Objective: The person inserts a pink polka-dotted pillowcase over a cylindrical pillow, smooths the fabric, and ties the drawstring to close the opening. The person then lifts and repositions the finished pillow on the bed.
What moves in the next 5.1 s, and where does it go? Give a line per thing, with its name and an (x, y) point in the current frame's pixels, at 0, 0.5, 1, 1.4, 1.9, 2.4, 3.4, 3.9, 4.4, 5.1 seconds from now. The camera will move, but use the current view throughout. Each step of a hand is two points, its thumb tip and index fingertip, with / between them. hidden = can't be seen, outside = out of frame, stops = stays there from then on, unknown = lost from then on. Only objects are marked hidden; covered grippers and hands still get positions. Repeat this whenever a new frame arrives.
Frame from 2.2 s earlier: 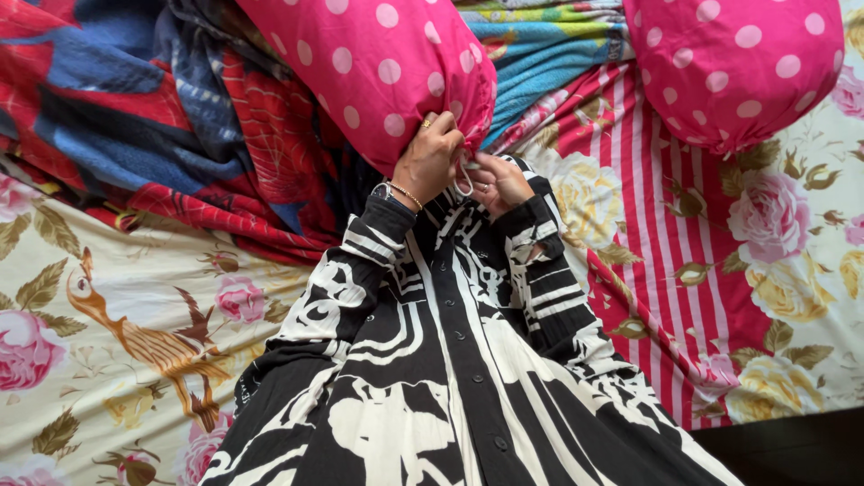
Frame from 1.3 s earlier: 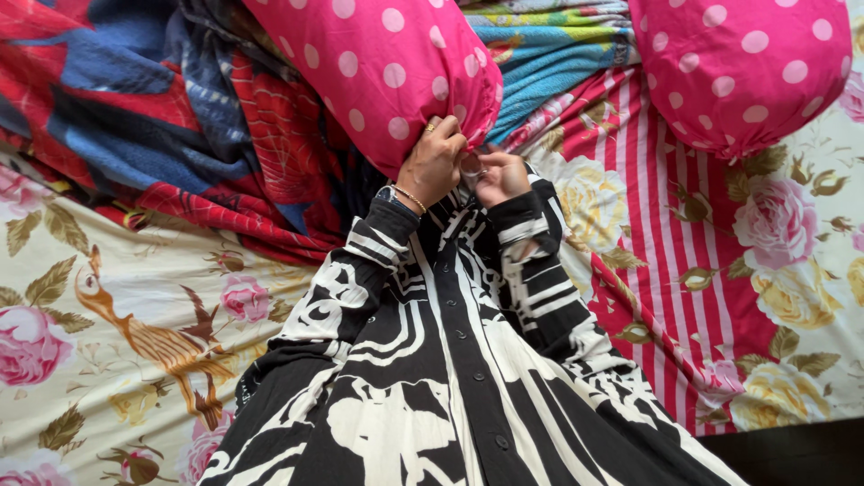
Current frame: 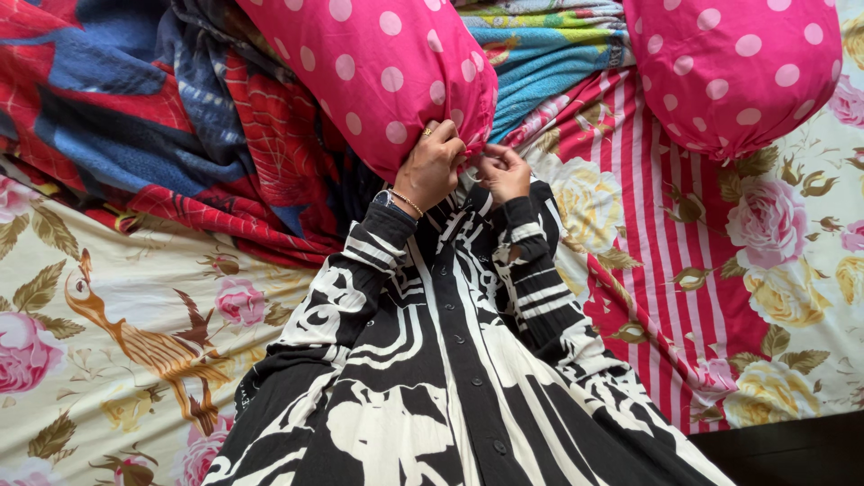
pink polka-dot bolster pillow: (386, 68) (385, 68) (384, 69) (384, 68) (384, 67) (383, 67) (385, 65) (400, 44) (436, 39) (532, 76)
left hand: (460, 156)/(459, 156) (461, 159)/(458, 158) (459, 160)/(458, 160) (461, 157)/(459, 157) (460, 160)/(459, 161) (461, 159)/(459, 159) (458, 159)/(464, 150) (392, 73)/(401, 79) (493, 123)/(488, 117) (340, 16)/(350, 27)
right hand: (480, 158)/(482, 149) (480, 182)/(470, 156) (468, 161)/(465, 154) (469, 175)/(464, 159) (468, 161)/(467, 155) (472, 166)/(462, 156) (475, 153)/(499, 118) (439, 96)/(480, 42) (447, 59)/outside (651, 130)/(626, 111)

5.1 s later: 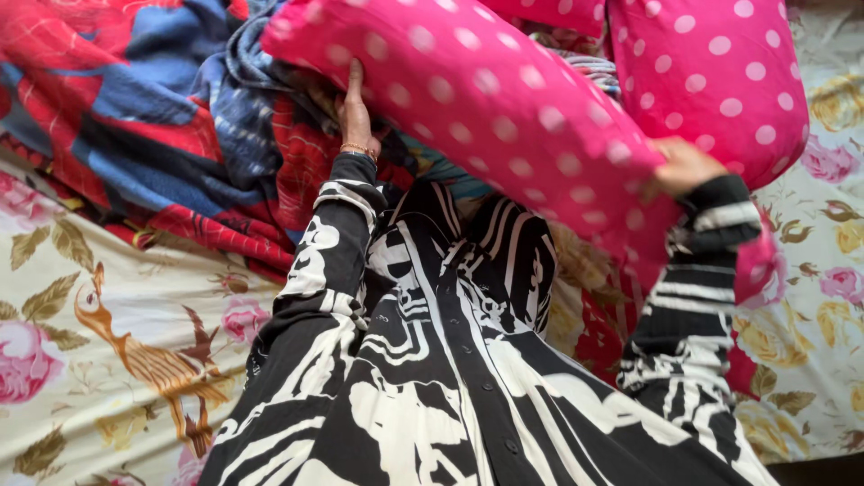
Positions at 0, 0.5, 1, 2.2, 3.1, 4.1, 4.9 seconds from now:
pink polka-dot bolster pillow: (533, 128) (580, 149) (665, 191) (714, 288) (712, 287) (753, 241) (612, 276)
left hand: (357, 66)/(363, 73) (413, 90)/(408, 82) (510, 179)/(505, 162) (539, 230)/(540, 164) (537, 155)/(543, 133) (565, 45)/(574, 40) (543, 132)/(552, 131)
right hand: (643, 183)/(619, 164) (549, 150)/(596, 71) (682, 174)/(684, 164) (593, 198)/(616, 218) (541, 134)/(536, 119) outside (535, 114)/(545, 109)

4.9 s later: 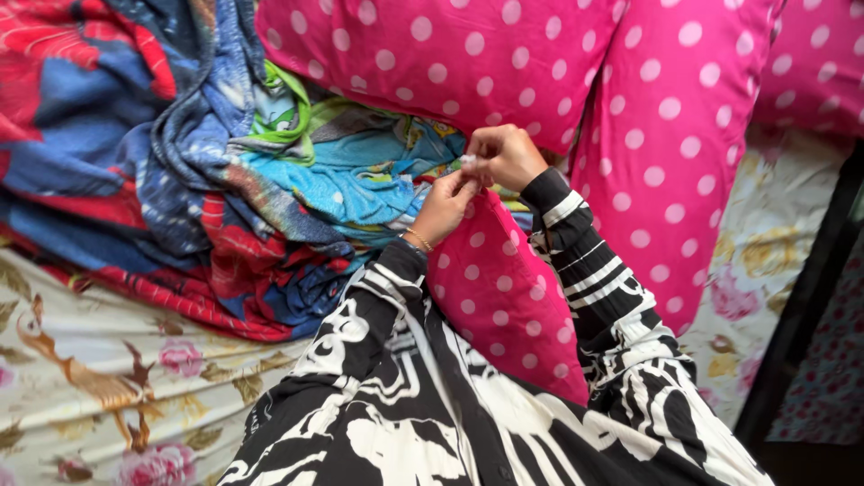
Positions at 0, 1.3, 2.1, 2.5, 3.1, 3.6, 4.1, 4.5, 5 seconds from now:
pink polka-dot bolster pillow: (527, 324) (554, 310) (548, 298) (550, 284) (551, 265) (537, 261) (536, 269) (536, 268) (528, 268)
left hand: (475, 180)/(485, 179) (492, 227)/(499, 234) (498, 227)/(504, 217) (497, 202)/(506, 199) (509, 188)/(513, 197) (491, 196)/(498, 198) (493, 196)/(497, 193) (494, 196)/(498, 196) (482, 203)/(483, 200)
right hand: (465, 165)/(474, 161) (553, 153)/(559, 148) (485, 200)/(486, 211) (505, 177)/(499, 190) (475, 96)/(482, 116) (461, 142)/(468, 146) (476, 187)/(487, 179) (473, 157)/(478, 161) (453, 162)/(460, 177)

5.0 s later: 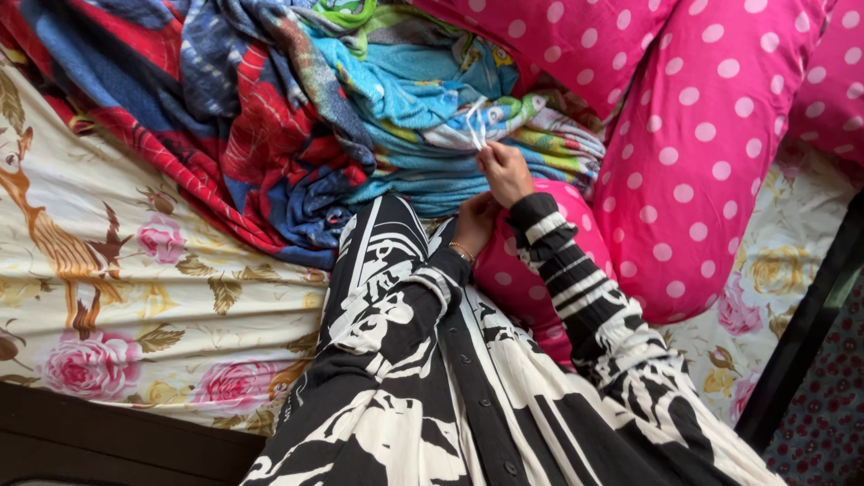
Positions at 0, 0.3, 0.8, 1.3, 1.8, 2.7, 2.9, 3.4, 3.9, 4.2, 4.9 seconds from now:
pink polka-dot bolster pillow: (529, 283) (525, 284) (529, 263) (541, 273) (545, 284) (542, 277) (538, 277) (534, 275) (529, 287) (529, 293) (528, 295)
left hand: (497, 200)/(499, 196) (494, 190)/(498, 195) (503, 151)/(504, 148) (487, 165)/(501, 153) (493, 177)/(491, 179) (430, 149)/(430, 137) (411, 167)/(406, 156) (443, 169)/(418, 162) (494, 157)/(496, 151) (508, 156)/(510, 157) (511, 170)/(516, 172)
right hand: (483, 148)/(485, 167) (466, 128)/(466, 150) (496, 110)/(490, 125) (539, 135)/(519, 135) (538, 167)/(541, 160) (590, 122)/(586, 123) (599, 130)/(597, 124) (553, 139)/(573, 107) (525, 160)/(507, 129) (519, 170)/(498, 143) (525, 156)/(517, 154)

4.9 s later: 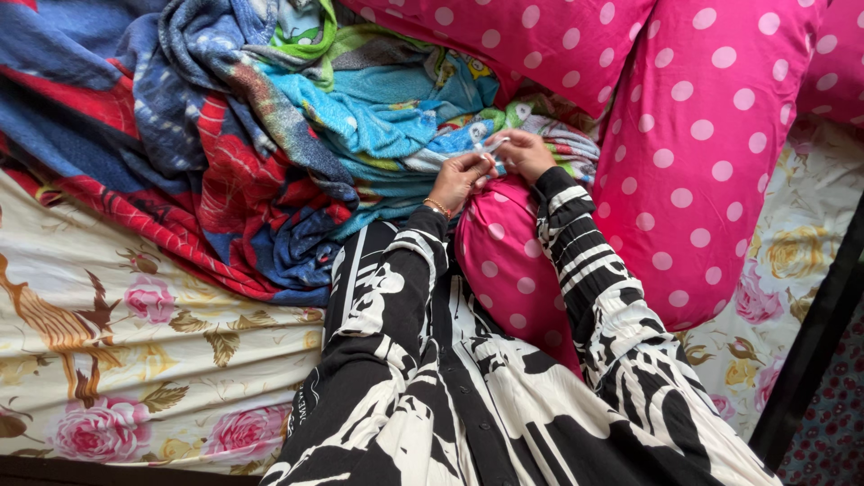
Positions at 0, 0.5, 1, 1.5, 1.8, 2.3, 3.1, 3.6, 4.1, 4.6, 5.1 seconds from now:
left hand: (487, 160)/(492, 162) (475, 152)/(480, 149) (468, 153)/(474, 149) (442, 183)/(444, 179) (442, 196)/(448, 198) (434, 200)/(441, 202) (475, 176)/(483, 180) (468, 184)/(478, 189) (483, 169)/(481, 164) stops
right hand: (499, 145)/(492, 144) (487, 177)/(487, 166) (486, 158)/(474, 147) (529, 143)/(525, 143) (539, 143)/(542, 141) (560, 136)/(564, 141) (483, 167)/(484, 172) (491, 158)/(495, 159) (478, 158)/(470, 156) (483, 154)/(479, 154) (478, 146)/(475, 157)

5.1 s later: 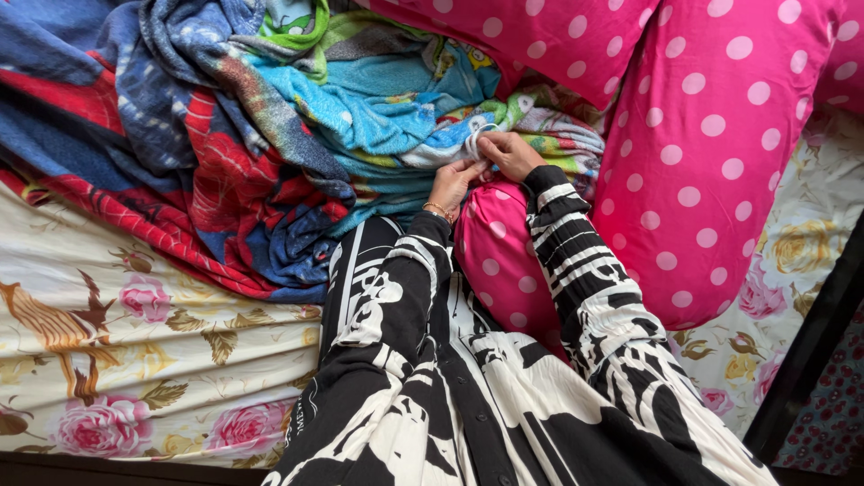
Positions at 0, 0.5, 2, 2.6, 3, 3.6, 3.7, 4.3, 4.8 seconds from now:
pink polka-dot bolster pillow: (516, 279) (516, 276) (515, 273) (509, 270) (515, 274) (518, 273) (517, 271) (540, 290) (535, 286)
left hand: (483, 164)/(488, 165) (479, 163)/(481, 164) (481, 165)/(476, 168) (479, 188)/(478, 197) (477, 177)/(485, 178) (482, 195)/(485, 188) stops
right hand: (479, 142)/(477, 154) (489, 169)/(487, 162) (487, 154)/(487, 153) (495, 146)/(498, 140) (481, 161)/(488, 159) (488, 175)/(499, 141) (489, 177)/(496, 158) (505, 185)/(506, 183) (497, 181)/(501, 178)

